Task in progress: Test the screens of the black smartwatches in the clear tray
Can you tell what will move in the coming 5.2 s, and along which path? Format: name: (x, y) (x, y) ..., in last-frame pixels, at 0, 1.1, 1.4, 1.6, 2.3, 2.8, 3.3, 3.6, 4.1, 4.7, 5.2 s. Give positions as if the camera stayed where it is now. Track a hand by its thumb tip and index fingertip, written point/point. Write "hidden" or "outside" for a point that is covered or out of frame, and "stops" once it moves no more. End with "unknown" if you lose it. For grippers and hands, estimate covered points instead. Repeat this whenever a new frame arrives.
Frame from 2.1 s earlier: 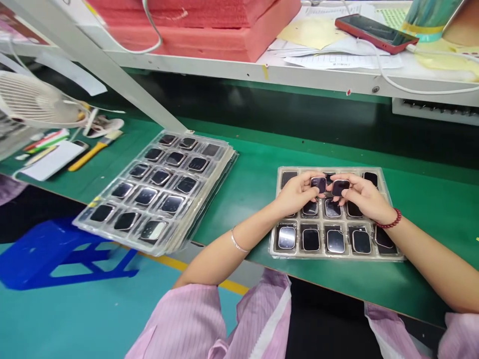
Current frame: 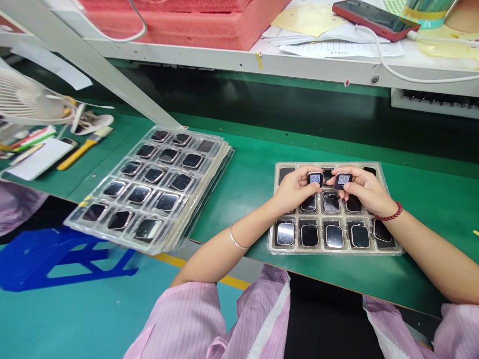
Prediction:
right hand: (338, 185)/(332, 175) (334, 185)/(330, 180) (334, 185)/(330, 179) (334, 191)/(327, 179) (335, 185)/(325, 182) (336, 194)/(327, 175) (335, 186)/(327, 180) (334, 186)/(327, 181) (335, 186)/(327, 180) (335, 190)/(325, 175) (335, 191)/(326, 175)

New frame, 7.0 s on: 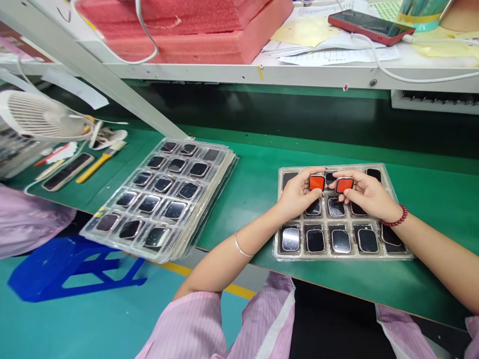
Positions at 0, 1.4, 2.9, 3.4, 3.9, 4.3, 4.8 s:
right hand: (340, 192)/(331, 177) (341, 194)/(336, 184) (338, 196)/(332, 186) (339, 189)/(336, 188) (341, 194)/(336, 180) (341, 193)/(332, 179) (337, 195)/(334, 168)

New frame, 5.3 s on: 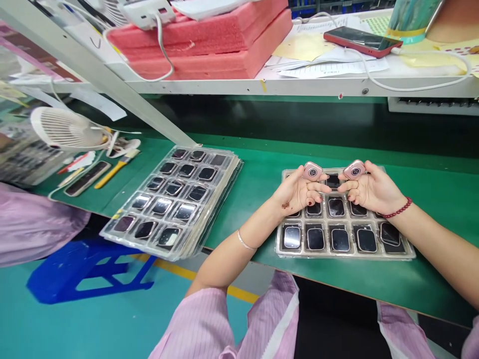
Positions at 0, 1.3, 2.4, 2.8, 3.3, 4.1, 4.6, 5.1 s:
black square smartwatch: (312, 172) (324, 186) (321, 190) (323, 188) (321, 186) (339, 259) (334, 201) (366, 332)
black square smartwatch: (355, 171) (345, 188) (343, 190) (346, 189) (344, 188) (362, 195) (463, 328) (381, 189)
left hand: (306, 164)/(326, 178) (328, 195)/(330, 177) (329, 194)/(329, 185) (325, 194)/(330, 181) (321, 201)/(325, 177) (330, 271)/(367, 237) (334, 222)/(350, 189) outside
right hand: (359, 160)/(340, 179) (337, 196)/(335, 184) (337, 196)/(332, 186) (339, 196)/(334, 187) (340, 198)/(333, 184) (371, 192)/(351, 182) unknown

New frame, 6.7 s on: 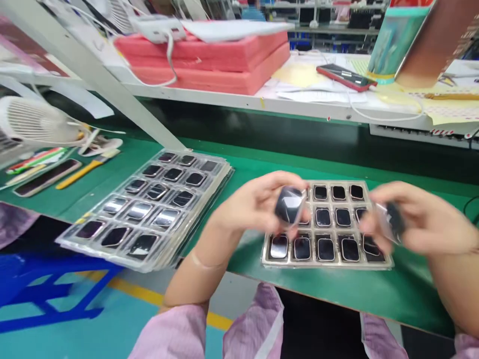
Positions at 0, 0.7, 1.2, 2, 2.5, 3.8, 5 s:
black square smartwatch: (290, 205) (310, 195) (312, 191) (318, 195) (317, 196) (306, 193) (209, 165)
black square smartwatch: (391, 221) (331, 195) (329, 192) (328, 196) (327, 197) (326, 194) (332, 195)
left hand: (289, 219)/(300, 182) (313, 203)/(315, 190) (314, 198)/(317, 182) (319, 204)/(319, 182) (320, 203)/(319, 184) (312, 198)/(314, 186) (304, 195)/(302, 189)
right hand: (377, 236)/(354, 201) (328, 200)/(319, 186) (328, 202)/(320, 182) (328, 204)/(323, 189) (327, 205)/(321, 192) (329, 199)/(320, 183) (333, 199)/(324, 189)

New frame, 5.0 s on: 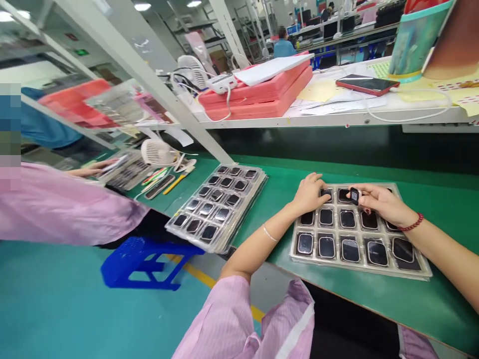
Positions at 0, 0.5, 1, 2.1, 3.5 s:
black square smartwatch: (326, 193) (323, 195) (317, 190) (312, 176) (330, 192)
black square smartwatch: hidden hidden hidden (365, 193) (350, 190)
left hand: (328, 197)/(326, 191) (330, 195)/(327, 191) (323, 185)/(320, 184) (315, 181)/(313, 167) (329, 194)/(335, 184)
right hand: (355, 199)/(347, 190) (356, 195)/(349, 188) (354, 197)/(350, 186) (356, 194)/(359, 190) (353, 191)/(343, 182)

